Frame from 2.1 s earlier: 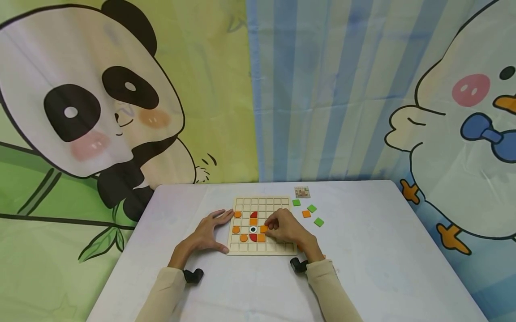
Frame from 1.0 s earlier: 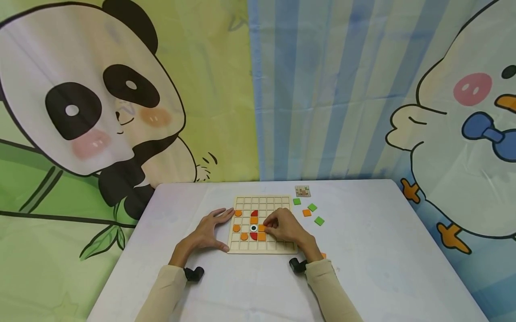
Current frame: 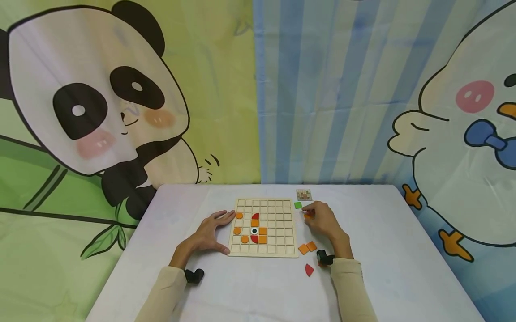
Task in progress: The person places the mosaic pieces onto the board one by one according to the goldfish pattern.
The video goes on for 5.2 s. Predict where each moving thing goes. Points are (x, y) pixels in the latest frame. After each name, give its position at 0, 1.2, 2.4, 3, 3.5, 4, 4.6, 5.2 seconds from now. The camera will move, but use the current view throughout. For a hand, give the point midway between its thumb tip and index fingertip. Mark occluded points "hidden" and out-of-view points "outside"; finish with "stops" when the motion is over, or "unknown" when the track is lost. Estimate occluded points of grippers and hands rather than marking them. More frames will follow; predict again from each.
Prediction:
orange square tile: (309, 214) (306, 218) (287, 219) (276, 222) (269, 222) (266, 222) stops
right hand: (302, 216) (304, 221) (284, 222) (273, 223) (267, 223) (264, 223) stops

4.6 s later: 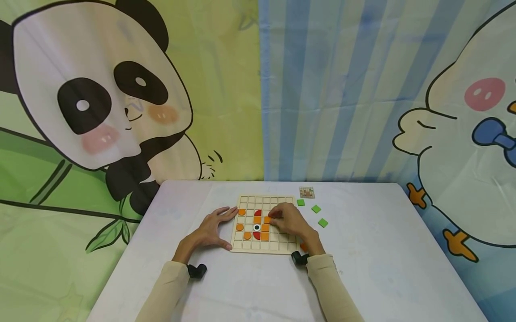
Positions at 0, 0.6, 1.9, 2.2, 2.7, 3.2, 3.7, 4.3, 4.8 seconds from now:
orange square tile: (314, 244) (314, 244) (314, 244) (314, 243) (312, 239) (294, 233) (281, 235) stops
right hand: (267, 220) (265, 220) (312, 242) (314, 245) (314, 242) (296, 238) (282, 237) stops

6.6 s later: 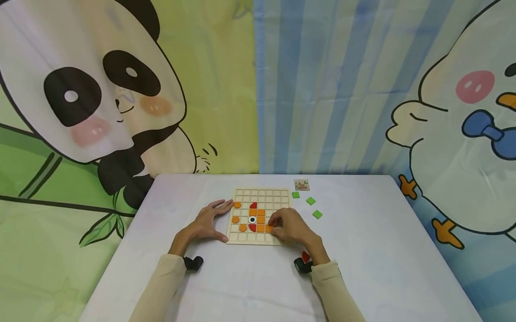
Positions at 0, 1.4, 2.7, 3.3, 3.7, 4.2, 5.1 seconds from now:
orange square tile: hidden hidden (301, 234) (292, 225) (283, 222) (277, 219) (272, 219)
right hand: (268, 230) (281, 233) (302, 236) (292, 228) (283, 226) (277, 221) (272, 222)

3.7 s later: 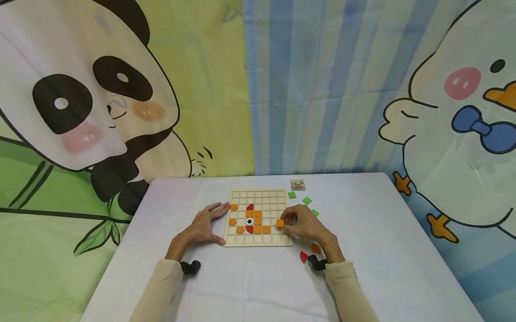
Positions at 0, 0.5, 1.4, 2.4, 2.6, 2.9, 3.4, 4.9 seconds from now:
orange square tile: (280, 223) (274, 220) (269, 220) stops
right hand: (280, 226) (274, 222) (269, 223) (266, 223) (265, 223) (265, 222) (280, 225) (316, 252)

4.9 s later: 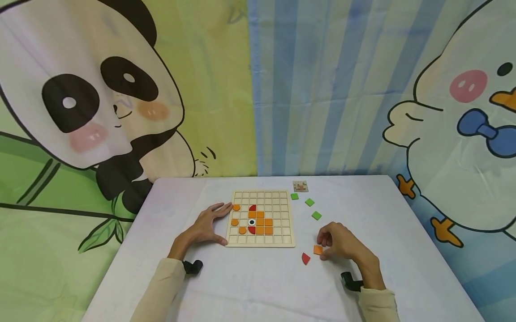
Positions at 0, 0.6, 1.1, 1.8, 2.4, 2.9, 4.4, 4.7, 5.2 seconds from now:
orange square tile: (318, 250) (317, 247) (312, 239) (296, 227) (283, 219) (276, 213) (269, 215) stops
right hand: (318, 254) (318, 251) (313, 243) (296, 230) (283, 222) (276, 217) (270, 215) stops

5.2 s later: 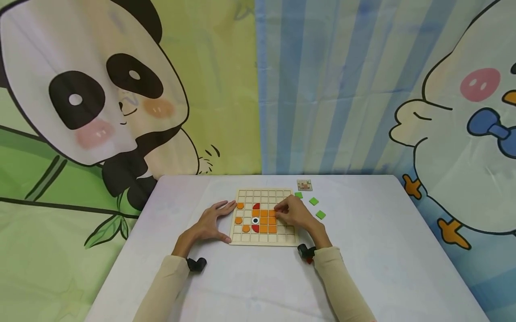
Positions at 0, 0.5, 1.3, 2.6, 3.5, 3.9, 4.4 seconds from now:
red quarter-circle tile: (310, 260) (310, 260) (310, 260) (314, 249) (314, 245) (314, 244) (308, 236)
right hand: (272, 213) (284, 215) (303, 235) (312, 250) (309, 250) (309, 250) (304, 241)

